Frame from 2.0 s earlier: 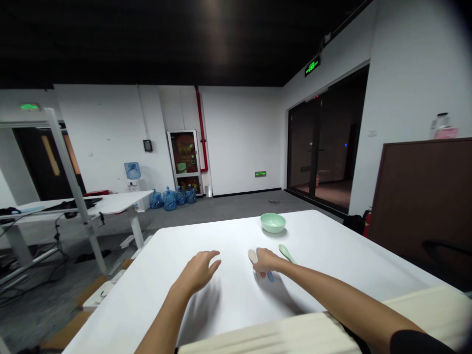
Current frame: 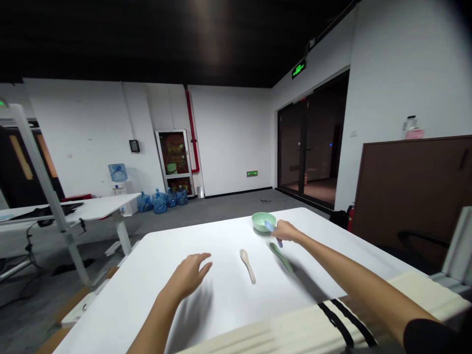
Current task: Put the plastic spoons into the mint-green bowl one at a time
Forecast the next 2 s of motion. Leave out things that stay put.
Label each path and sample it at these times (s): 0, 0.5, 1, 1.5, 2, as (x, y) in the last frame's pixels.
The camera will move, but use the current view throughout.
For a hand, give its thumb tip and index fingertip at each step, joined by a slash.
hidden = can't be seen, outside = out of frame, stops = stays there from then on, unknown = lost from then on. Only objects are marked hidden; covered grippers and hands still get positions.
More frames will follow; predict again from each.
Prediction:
blue plastic spoon: (274, 232) (295, 238) (301, 243) (306, 246) (307, 247)
right hand: (275, 236)/(279, 239) (298, 244)/(302, 246) (306, 249)/(307, 247) (312, 250)/(310, 246) (312, 252)/(311, 247)

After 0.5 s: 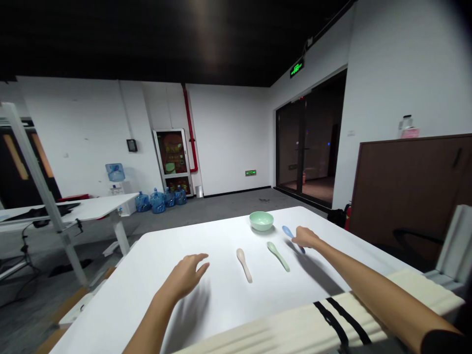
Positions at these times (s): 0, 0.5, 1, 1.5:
blue plastic spoon: (292, 237) (298, 242) (303, 245) (304, 246)
right hand: (296, 243)/(300, 246) (304, 248)/(305, 246) (309, 249)/(308, 245) (310, 251)/(309, 246)

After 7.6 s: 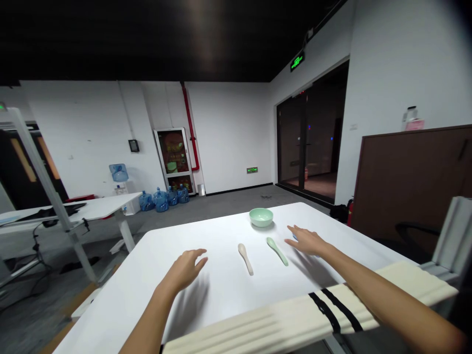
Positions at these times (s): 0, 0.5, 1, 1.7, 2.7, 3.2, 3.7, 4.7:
beige plastic spoon: (246, 259) (246, 259) (242, 255) (262, 216) (264, 221) (264, 221) (264, 221) (262, 217)
right hand: (287, 239)/(288, 226) (250, 251)/(260, 254) (245, 258)/(249, 257) (262, 217)/(267, 216) (268, 213)/(273, 213) (275, 232)/(278, 221) (276, 238)/(279, 227) (263, 216)/(266, 217)

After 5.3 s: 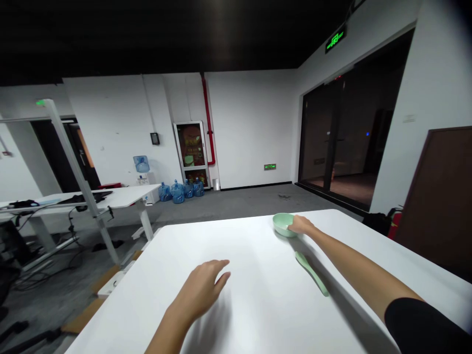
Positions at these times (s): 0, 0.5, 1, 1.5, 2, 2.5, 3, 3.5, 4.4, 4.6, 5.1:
beige plastic spoon: (289, 226) (294, 226) (316, 247) (329, 263) (337, 278) (341, 283) (345, 287) (351, 292) (369, 308) (386, 319) (386, 319)
right hand: (289, 229)/(293, 223) (294, 227)/(303, 232) (314, 248)/(325, 260) (328, 268)/(336, 276) (330, 276)/(336, 283) (330, 278)/(336, 283) (330, 278)/(335, 280) (330, 278)/(335, 279) (326, 273)/(333, 274) (316, 262)/(325, 266) (317, 277)/(316, 270)

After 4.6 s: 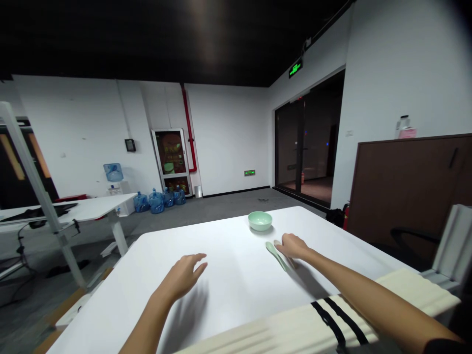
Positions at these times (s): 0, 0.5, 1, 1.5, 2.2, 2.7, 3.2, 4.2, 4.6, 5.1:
beige plastic spoon: (284, 253) (284, 253) (284, 253) (284, 253) (284, 253) (284, 253) (284, 253) (280, 240) (266, 216) (260, 221)
green plastic spoon: (277, 256) (273, 253) (253, 254) (251, 260) stops
right hand: (278, 247)/(285, 249) (279, 258)/(279, 253) (260, 261)/(262, 264) (257, 272)/(257, 268) (264, 239)/(270, 235) (286, 241)/(288, 229) (288, 239)/(290, 231) (286, 248)/(290, 250) (271, 221)/(275, 221) (259, 222)/(265, 219)

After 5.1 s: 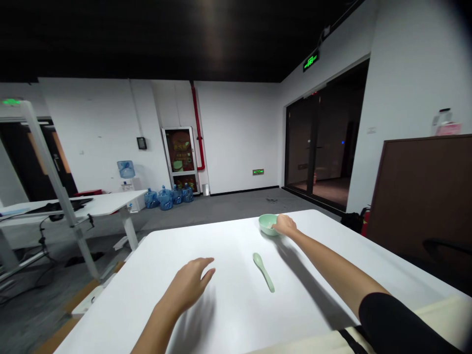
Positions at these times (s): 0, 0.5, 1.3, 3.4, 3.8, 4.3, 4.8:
beige plastic spoon: (274, 226) (272, 227) (279, 230) hidden (283, 226) (290, 259) (290, 263)
right hand: (272, 226)/(278, 223) (271, 227)/(276, 225) (291, 246)/(292, 234) unknown

